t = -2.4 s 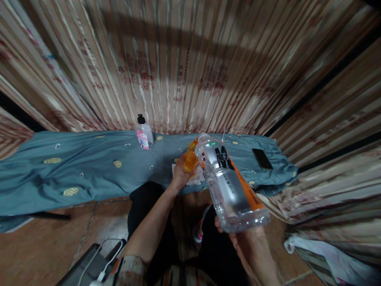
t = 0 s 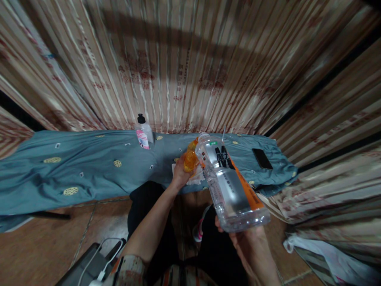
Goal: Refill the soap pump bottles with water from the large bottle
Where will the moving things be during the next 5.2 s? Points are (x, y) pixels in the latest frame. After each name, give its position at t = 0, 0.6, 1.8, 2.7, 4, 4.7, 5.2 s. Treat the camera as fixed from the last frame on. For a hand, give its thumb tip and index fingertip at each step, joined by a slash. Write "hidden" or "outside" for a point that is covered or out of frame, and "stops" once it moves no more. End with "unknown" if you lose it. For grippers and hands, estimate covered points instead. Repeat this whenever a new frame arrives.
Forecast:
large clear water bottle: (229, 184) (230, 184) (230, 185) (229, 185) (225, 184) (222, 182) (213, 183)
right hand: (244, 218)/(230, 197) (240, 214)/(231, 193) (245, 220)/(233, 198) (240, 214)/(227, 198) (240, 228)/(231, 201) (260, 213)/(225, 199) (236, 214)/(218, 198)

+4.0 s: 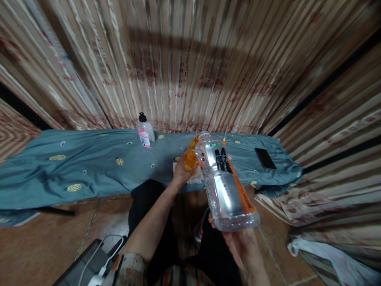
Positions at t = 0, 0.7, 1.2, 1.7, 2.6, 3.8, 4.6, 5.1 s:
large clear water bottle: (225, 183) (223, 181) (214, 182) (214, 183) (191, 197) (154, 152) (157, 154) (157, 154)
orange pump head with tube: (224, 142) (224, 142) (224, 142) (224, 142) (224, 142) (224, 142) (238, 157) (257, 178)
right hand: (239, 228)/(231, 201) (261, 213)/(225, 198) (237, 214)/(218, 198) (234, 222)/(221, 202) (188, 240)/(206, 197) (226, 161)/(227, 159) unknown

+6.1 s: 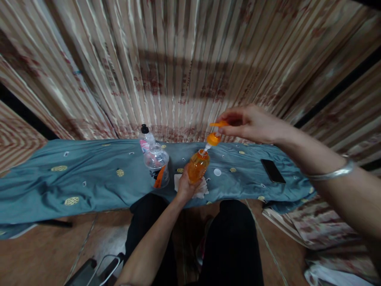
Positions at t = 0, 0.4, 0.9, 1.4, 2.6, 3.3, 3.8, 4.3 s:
orange pump head with tube: (214, 137) (204, 148) stops
right hand: (217, 132)/(217, 130) (203, 147)/(200, 144) (207, 159)/(200, 146) (203, 158)/(198, 151) (200, 160)/(197, 147) (199, 159)/(197, 148) (202, 154)/(198, 148) (200, 157)/(196, 152)

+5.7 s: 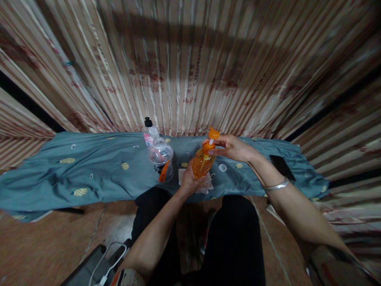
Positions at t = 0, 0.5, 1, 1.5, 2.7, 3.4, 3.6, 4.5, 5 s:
orange pump head with tube: (211, 140) (212, 141) (211, 140) (210, 140) (211, 141) (212, 141) (212, 141) (203, 137) (205, 137)
white paper tissue: (202, 184) (202, 184) (202, 184) (202, 184) (202, 184) (202, 184) (202, 184) (201, 185) (220, 171)
right hand: (207, 154)/(202, 150) (204, 154)/(204, 142) (201, 149)/(204, 145) (202, 150)/(204, 143) (204, 152)/(203, 145) (204, 147)/(204, 147) (202, 145)/(203, 146) (207, 173)/(208, 170) (238, 159)/(233, 159)

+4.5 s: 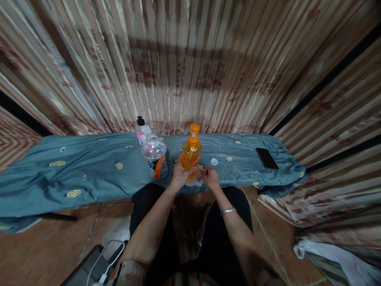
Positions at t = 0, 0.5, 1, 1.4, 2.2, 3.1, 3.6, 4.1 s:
orange pump head with tube: (194, 133) (195, 134) (196, 132) (198, 134) (200, 133) (199, 136) stops
white paper tissue: (194, 179) (210, 162) (200, 148) (195, 141) (192, 148) (196, 153) (198, 140) (203, 165)
left hand: (197, 167)/(188, 155) (197, 167)/(188, 153) (194, 169)/(187, 154) (197, 170)/(189, 155) (193, 159)/(194, 156) (196, 163)/(191, 154) (199, 170)/(192, 155) (199, 170)/(192, 156)
right hand: (200, 168)/(201, 165) (225, 151)/(221, 152) (199, 148)/(200, 145) (184, 143)/(192, 143) (182, 160)/(189, 146) (190, 161)/(195, 146) (218, 122)/(191, 135) (203, 136)/(193, 140)

